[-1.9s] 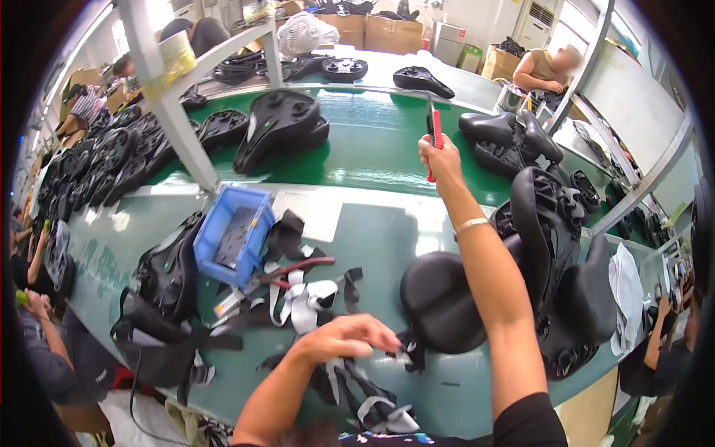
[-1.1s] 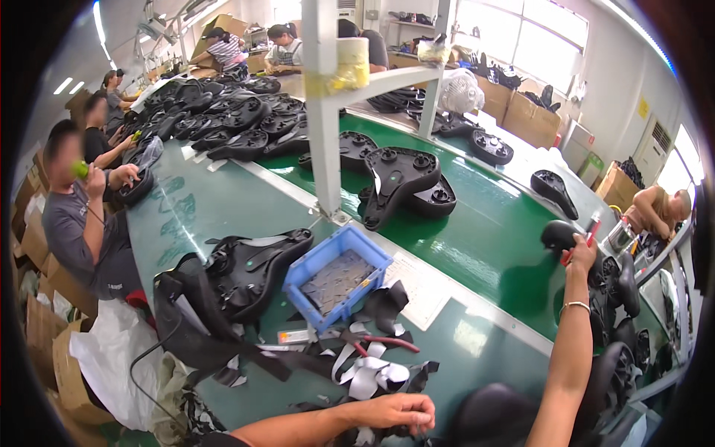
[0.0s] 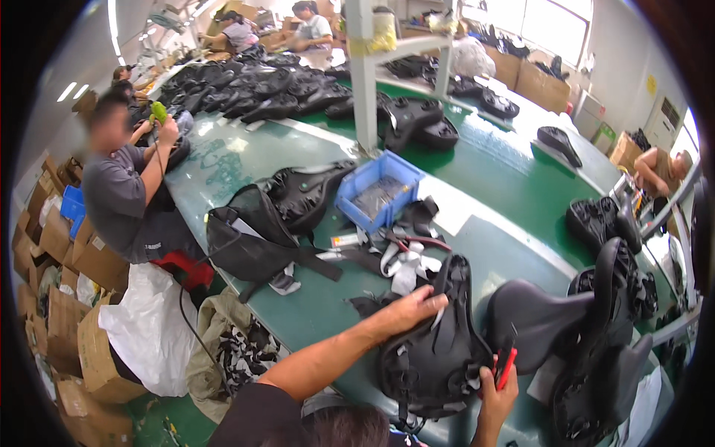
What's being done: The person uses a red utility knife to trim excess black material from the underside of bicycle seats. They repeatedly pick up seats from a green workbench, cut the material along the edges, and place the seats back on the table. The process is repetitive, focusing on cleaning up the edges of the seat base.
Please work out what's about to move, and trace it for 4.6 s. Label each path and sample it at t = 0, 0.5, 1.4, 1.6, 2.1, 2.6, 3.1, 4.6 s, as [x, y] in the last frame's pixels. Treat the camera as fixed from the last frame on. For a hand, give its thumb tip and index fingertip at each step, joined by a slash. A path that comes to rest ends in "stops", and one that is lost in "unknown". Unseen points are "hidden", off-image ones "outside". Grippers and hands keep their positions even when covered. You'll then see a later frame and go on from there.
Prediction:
red utility knife: [507, 361] [480, 370] [492, 338] [504, 338] [473, 376] [470, 387] [487, 369] [475, 299]
black bicycle seat: [436, 346] [438, 340] [408, 357] [418, 367] [417, 370] [422, 367] [410, 358] [409, 346]
left hand: [447, 297]/[442, 295] [448, 303]/[444, 297] [384, 331]/[374, 314] [398, 343]/[392, 319] [443, 364]/[430, 364] [438, 342]/[436, 338] [420, 332]/[414, 306] [448, 313]/[448, 301]
right hand: [484, 368]/[496, 355] [494, 389]/[491, 366] [476, 357]/[498, 329] [484, 352]/[501, 330] [482, 396]/[481, 365] [471, 413]/[481, 384] [482, 384]/[497, 357] [471, 321]/[484, 289]

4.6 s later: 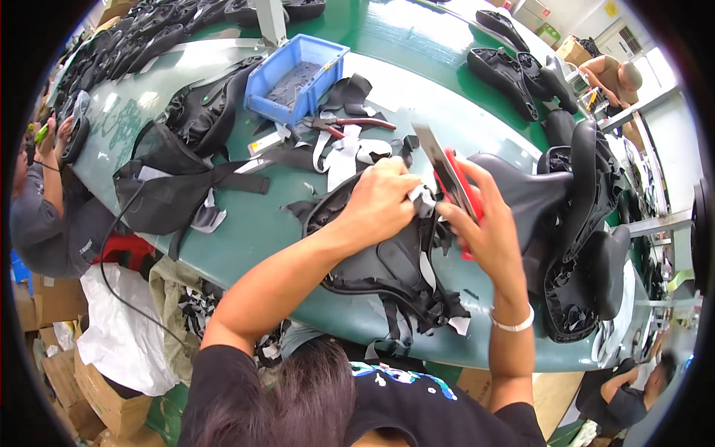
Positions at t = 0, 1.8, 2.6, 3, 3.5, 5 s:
red utility knife: [451, 182] [483, 66] [472, 265] [466, 311] [457, 245] [460, 258]
black bicycle seat: [380, 251] [454, 45] hidden hidden hidden hidden
black bicycle seat with green sticker: hidden hidden [384, 236] [367, 267] [360, 276] [382, 282]
black and white trim strip: hidden hidden hidden hidden [425, 250] [273, 204]
left hand: [418, 203]/[414, 189] [422, 164]/[421, 167] [410, 196]/[404, 174] [348, 229]/[338, 207] [413, 256]/[420, 223] [226, 169]/[263, 213]
right hand: [451, 209]/[460, 170] [472, 67]/[474, 70] [480, 286]/[461, 256] [448, 322]/[472, 290] [441, 275]/[468, 233] [476, 279]/[457, 249]

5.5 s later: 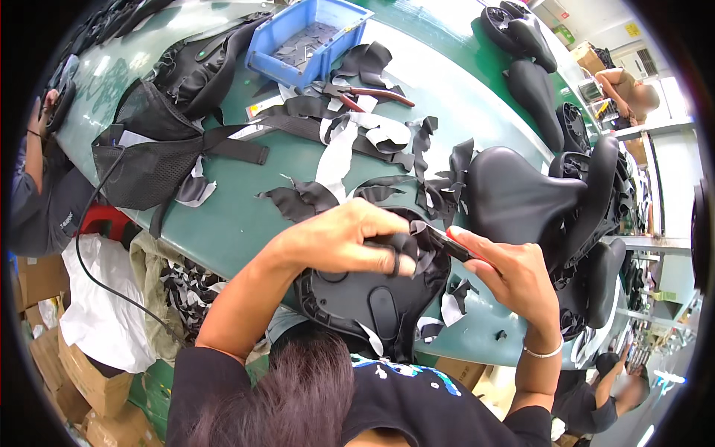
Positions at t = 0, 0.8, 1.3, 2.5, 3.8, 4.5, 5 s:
red utility knife: [452, 246] [439, 324] [598, 79] [557, 128] [461, 247] [438, 227] [459, 230]
black bicycle seat with green sticker: [374, 285] [361, 286] [431, 62] outside hidden hidden hidden
black bicycle seat with white-edged nose: hidden hidden hidden [465, 88] [459, 109] stops
black bicycle seat: hidden hidden [551, 20] [551, 20] [374, 222] [375, 273] [383, 274]
black and white trim strip: [397, 248] [146, 125] hidden hidden hidden hidden hidden
left hand: [401, 275]/[406, 255] [189, 119]/[173, 108] [391, 41]/[401, 61] [439, 90]/[429, 80] [379, 168]/[372, 157] [333, 232]/[320, 205] [429, 248]/[416, 244]
right hand: [471, 266]/[458, 229] [425, 344]/[452, 305] [570, 76]/[574, 75] [538, 117]/[535, 116] [470, 266]/[469, 236] [432, 250]/[469, 209] [452, 254]/[469, 215]

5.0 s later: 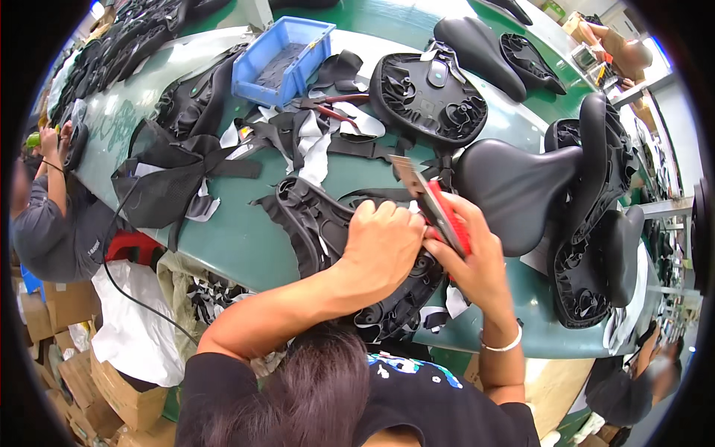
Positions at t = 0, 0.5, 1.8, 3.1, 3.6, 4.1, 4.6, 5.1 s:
red utility knife: [439, 212] [454, 276] [447, 273] [466, 271] [502, 267] [594, 171] [485, 43] [546, 114]
black bicycle seat: [363, 263] [377, 264] [366, 239] [406, 225] [394, 242] outside outside outside
black bicycle seat with green sticker: [476, 53] [476, 53] [476, 53] [476, 53] [476, 53] [476, 53] [401, 19] outside
black bicycle seat: [530, 63] [530, 63] [530, 63] [530, 63] [530, 63] [530, 63] [477, 30] [498, 74]
black trim strip: [418, 215] [393, 233] [331, 143] hidden hidden hidden hidden hidden
left hand: [418, 236]/[403, 233] [381, 209]/[373, 228] [320, 122]/[327, 128] [396, 275]/[368, 223] [389, 303]/[372, 249] outside [447, 53]/[455, 47] outside
right hand: [437, 238]/[447, 196] [468, 302]/[459, 268] [469, 296]/[457, 260] [462, 293]/[478, 254] [470, 280]/[511, 244] [549, 166]/[564, 154] [473, 41]/[479, 41] [533, 109]/[531, 109]

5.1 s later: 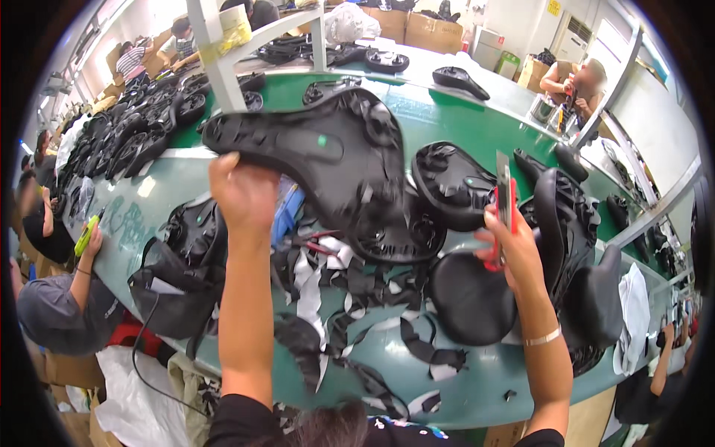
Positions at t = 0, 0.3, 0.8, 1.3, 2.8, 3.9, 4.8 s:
red utility knife: [502, 212] [439, 339] [435, 354] [460, 382] [458, 377] [427, 411] [442, 334]
black bicycle seat with green sticker: [324, 156] [362, 358] [356, 350] [351, 379] [352, 373] [358, 372] [359, 362]
black bicycle seat: [456, 186] [457, 208] stops
left hand: [234, 151]/[253, 122] [309, 317]/[323, 295] [365, 308]/[363, 294] [316, 339]/[313, 328] [369, 323]/[362, 345] [352, 328]/[338, 324] [397, 363]/[397, 352]
right hand: [488, 215]/[489, 210] [439, 347]/[440, 331] [453, 370]/[428, 352] [431, 400]/[446, 370] [454, 390]/[459, 367] [434, 422]/[435, 393] [428, 355]/[441, 326]

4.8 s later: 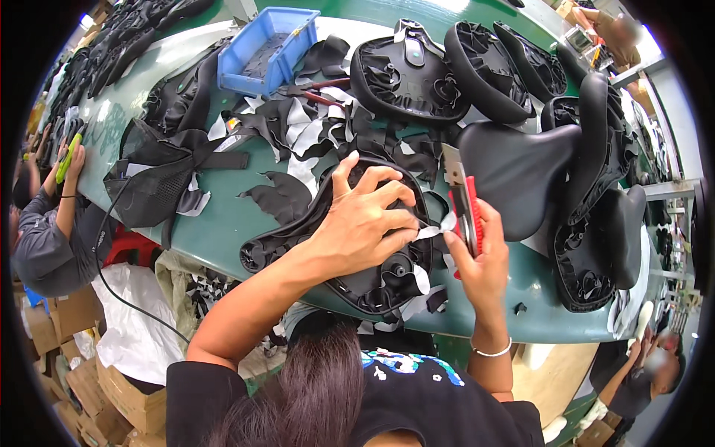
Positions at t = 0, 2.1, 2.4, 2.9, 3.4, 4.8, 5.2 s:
red utility knife: [465, 209] [445, 264] [541, 3] [523, 14] hidden [475, 285] [510, 196]
black bicycle seat with green sticker: [360, 238] [352, 267] [328, 33] outside outside hidden hidden
black bicycle seat with green sticker: [531, 61] [531, 61] [531, 61] [497, 21] outside [357, 251] [371, 245]
bunch of black and white scraps: [363, 140] [363, 140] [363, 140] [399, 190] [286, 317] hidden hidden
left hand: [407, 239]/[408, 225] [341, 229]/[327, 205] [290, 73]/[314, 81] [406, 253]/[415, 197] [267, 313]/[270, 273] [330, 205]/[322, 194] [339, 225]/[312, 191]
right hand: [446, 232]/[464, 199] [428, 280]/[437, 264] [529, 20]/[539, 20] [510, 23]/[512, 18] unknown

